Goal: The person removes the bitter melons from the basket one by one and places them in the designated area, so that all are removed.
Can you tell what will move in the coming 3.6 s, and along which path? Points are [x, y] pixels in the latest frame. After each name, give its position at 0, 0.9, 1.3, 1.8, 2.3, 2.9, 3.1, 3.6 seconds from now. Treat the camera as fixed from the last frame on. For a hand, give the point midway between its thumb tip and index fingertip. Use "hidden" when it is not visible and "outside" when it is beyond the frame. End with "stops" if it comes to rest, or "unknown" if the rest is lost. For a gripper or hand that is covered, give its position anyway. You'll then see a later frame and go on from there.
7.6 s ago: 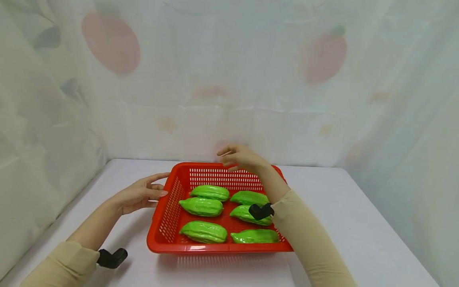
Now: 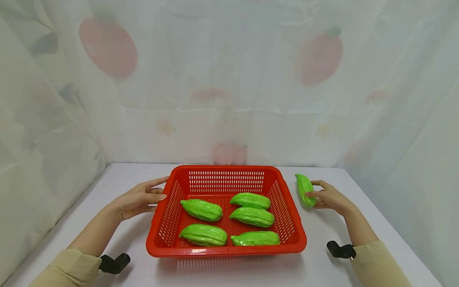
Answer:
right hand: [305, 190] [304, 194] [305, 194] [307, 193] [307, 184] [297, 153] [286, 150] [262, 147]

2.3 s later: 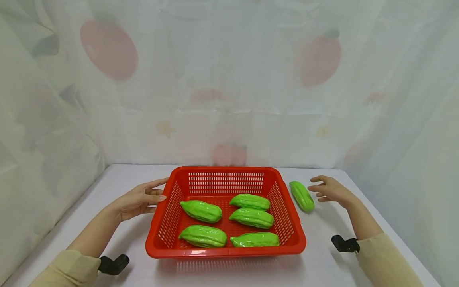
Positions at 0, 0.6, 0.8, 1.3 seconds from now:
right hand: [306, 185] [297, 154] [286, 152] [262, 149]

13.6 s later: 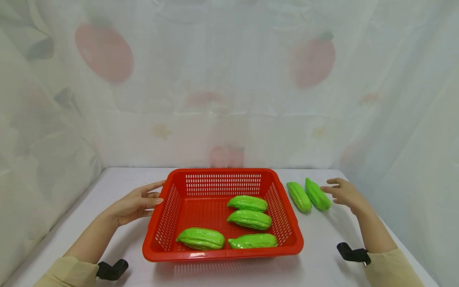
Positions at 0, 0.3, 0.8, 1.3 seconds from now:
right hand: [322, 186] [315, 174] [288, 161] unknown

